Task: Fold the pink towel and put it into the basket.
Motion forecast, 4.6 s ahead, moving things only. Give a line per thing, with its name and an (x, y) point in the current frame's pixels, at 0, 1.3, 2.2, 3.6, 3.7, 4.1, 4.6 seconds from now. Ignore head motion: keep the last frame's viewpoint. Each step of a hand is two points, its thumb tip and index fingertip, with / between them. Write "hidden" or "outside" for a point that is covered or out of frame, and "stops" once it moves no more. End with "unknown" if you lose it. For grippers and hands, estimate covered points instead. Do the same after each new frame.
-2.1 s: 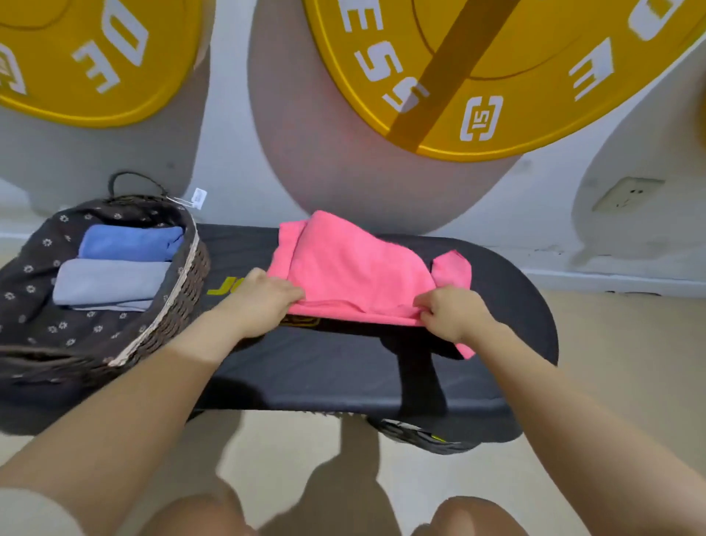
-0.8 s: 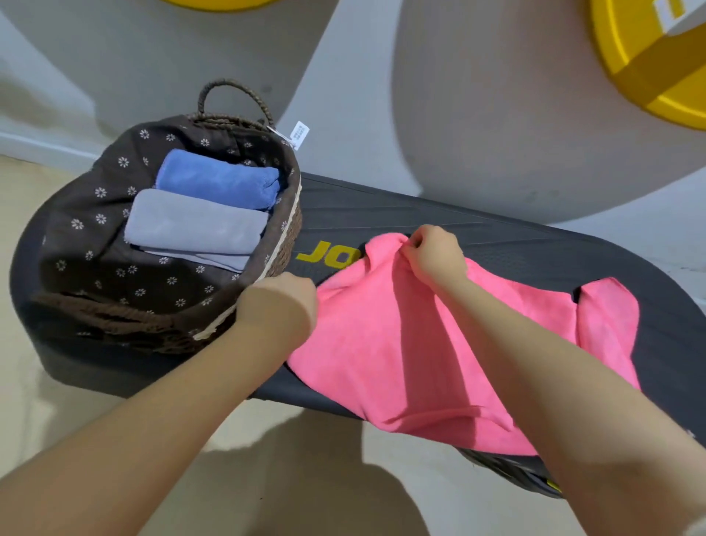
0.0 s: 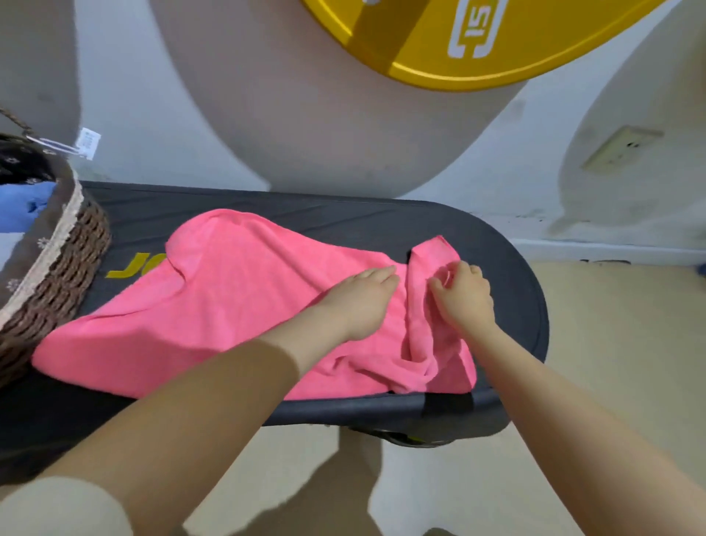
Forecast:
pink towel: (270, 301) (321, 298) (379, 290) (333, 298) (333, 305) (345, 310) (400, 308)
left hand: (378, 290)/(397, 261) (408, 247)/(403, 250) (222, 254)/(192, 223) (147, 355)/(121, 359) (132, 345)/(130, 353) (117, 372)/(108, 341) (369, 326)/(359, 320)
right hand: (435, 277)/(445, 273) (475, 269)/(475, 270) (272, 263)/(259, 265) (199, 404)/(205, 354) (207, 402)/(209, 357) (222, 430)/(212, 365) (469, 339)/(456, 326)

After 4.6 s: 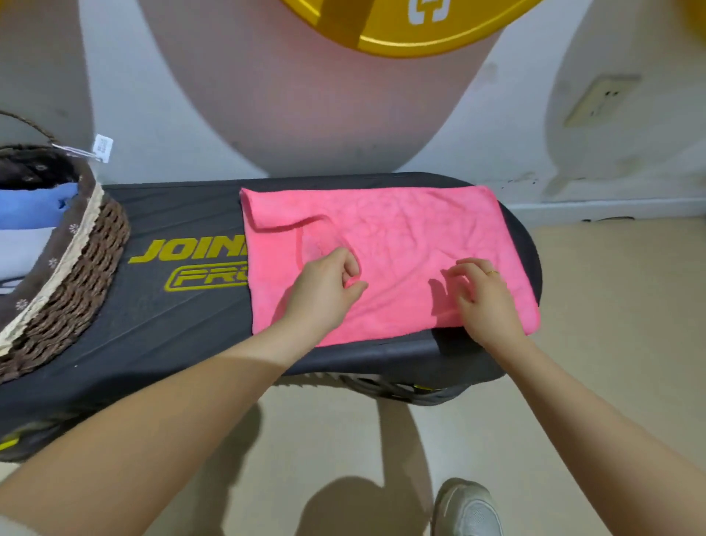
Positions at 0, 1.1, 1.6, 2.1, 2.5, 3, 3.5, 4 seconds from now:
pink towel: (392, 263) (364, 273) (369, 244) (368, 242) (343, 271) (345, 273) (343, 284) (340, 256)
left hand: (363, 279)/(353, 273) (337, 211)/(340, 209) (315, 247)/(317, 243) (319, 240)/(319, 240) (328, 235)/(338, 225) (326, 231)/(336, 215) (316, 225)/(330, 202) (311, 211)/(330, 197)
right hand: (460, 287)/(448, 277) (359, 205)/(345, 195) (334, 282)/(347, 276) (343, 276)/(348, 276) (332, 222)/(331, 229) (339, 233)/(332, 237) (328, 226)/(327, 240) (333, 258)/(329, 232)

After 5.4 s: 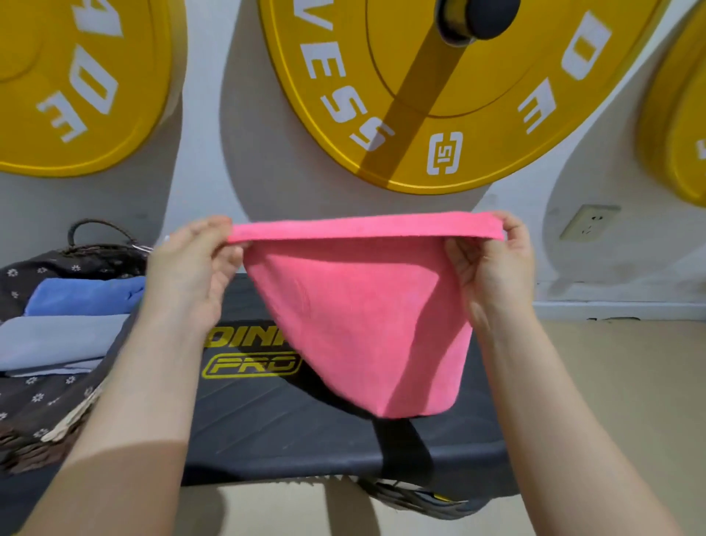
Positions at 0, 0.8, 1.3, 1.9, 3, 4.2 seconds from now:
pink towel: (370, 304) (353, 302) (343, 379) (347, 391) (342, 361) (343, 348)
left hand: (229, 225)/(227, 219) (270, 321)/(272, 319) (239, 442)/(233, 445) (276, 305)/(276, 313) (270, 297)/(273, 284) (286, 414)/(288, 407)
right hand: (472, 230)/(488, 213) (449, 329)/(441, 323) (438, 435)/(457, 442) (421, 312)/(421, 308) (400, 312)/(390, 300) (431, 397)/(426, 387)

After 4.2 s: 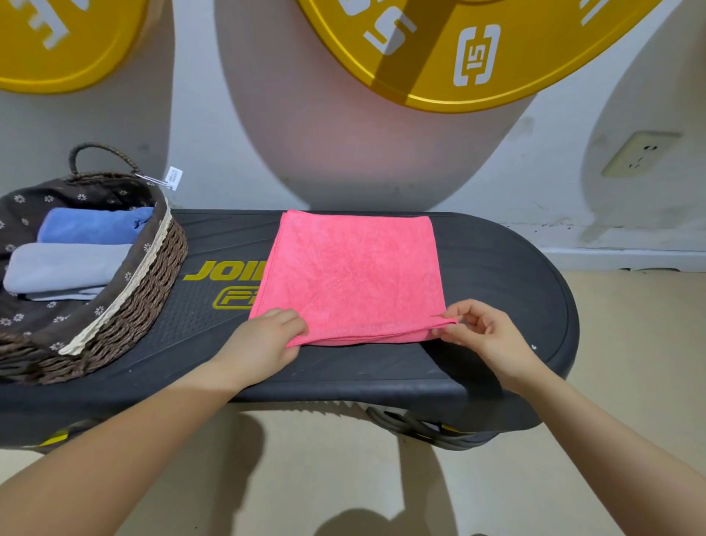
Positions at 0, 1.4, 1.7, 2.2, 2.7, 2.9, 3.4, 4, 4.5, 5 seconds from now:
pink towel: (353, 282) (361, 285) (361, 285) (351, 280) (372, 284) (385, 284) (341, 277) (316, 279) (332, 277) (341, 281)
left hand: (295, 344)/(298, 339) (290, 239)/(280, 257) (290, 242)/(277, 255) (339, 298)/(334, 253) (365, 299)/(356, 253) (389, 307)/(386, 262) (333, 272)/(345, 250) (299, 274)/(290, 240) (333, 303)/(329, 266) (355, 308)/(360, 270)
right hand: (444, 332)/(439, 322) (438, 254)/(441, 262) (438, 251)/(445, 251) (361, 286)/(372, 253) (421, 283)/(444, 279) (425, 279)/(430, 288) (359, 247)/(361, 222) (345, 281)/(341, 265) (343, 291)/(363, 275) (352, 274)/(355, 257)

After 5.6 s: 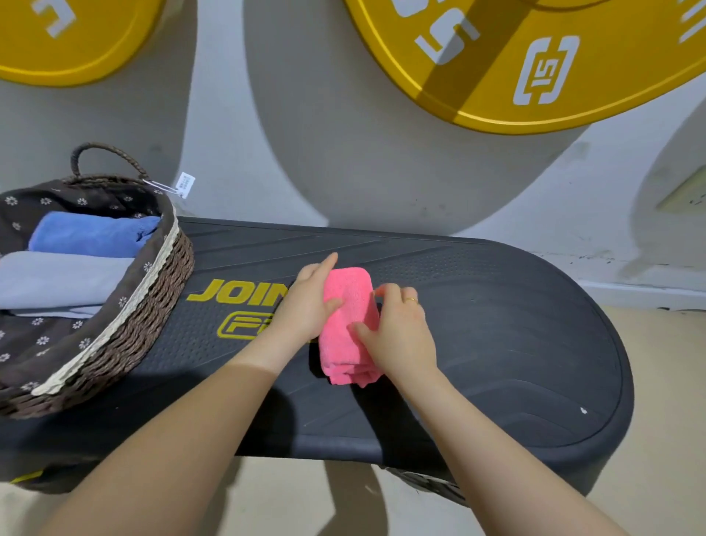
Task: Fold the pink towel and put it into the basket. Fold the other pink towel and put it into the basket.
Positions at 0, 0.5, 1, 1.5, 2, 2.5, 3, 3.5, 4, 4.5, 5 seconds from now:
pink towel: (349, 324) (346, 329) (137, 215) (3, 308) (30, 331) (40, 337) (10, 330) stops
left hand: (340, 297)/(331, 249) (336, 308)/(358, 265) (122, 233)/(116, 185) outside/(11, 267) outside/(14, 288) (30, 359)/(51, 331) outside/(32, 70) unknown
right hand: (356, 319)/(377, 295) (349, 355)/(370, 328) (201, 252)/(220, 221) (63, 297)/(104, 284) (107, 307)/(128, 293) (76, 344)/(84, 333) (126, 54)/(127, 101) unknown

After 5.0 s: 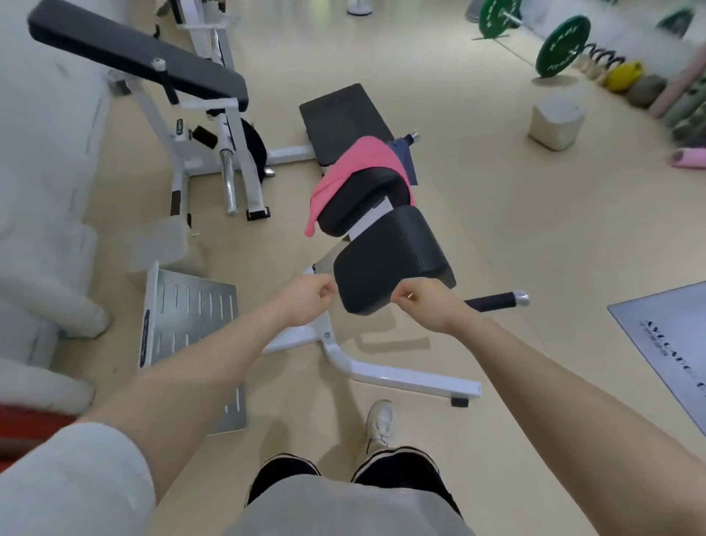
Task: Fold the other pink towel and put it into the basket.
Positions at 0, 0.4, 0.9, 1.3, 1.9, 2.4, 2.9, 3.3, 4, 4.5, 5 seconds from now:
pink towel: (359, 166) (359, 166) (358, 173) (354, 178) (303, 305) outside hidden hidden hidden hidden outside
left hand: (330, 289)/(336, 290) (361, 211)/(365, 192) (354, 204)/(367, 183) (353, 199)/(365, 183) (252, 292)/(250, 294) outside unknown
right hand: (400, 294)/(396, 303) (403, 189)/(397, 175) (385, 165)/(382, 159) (370, 167)/(368, 169) (231, 280)/(234, 291) unknown

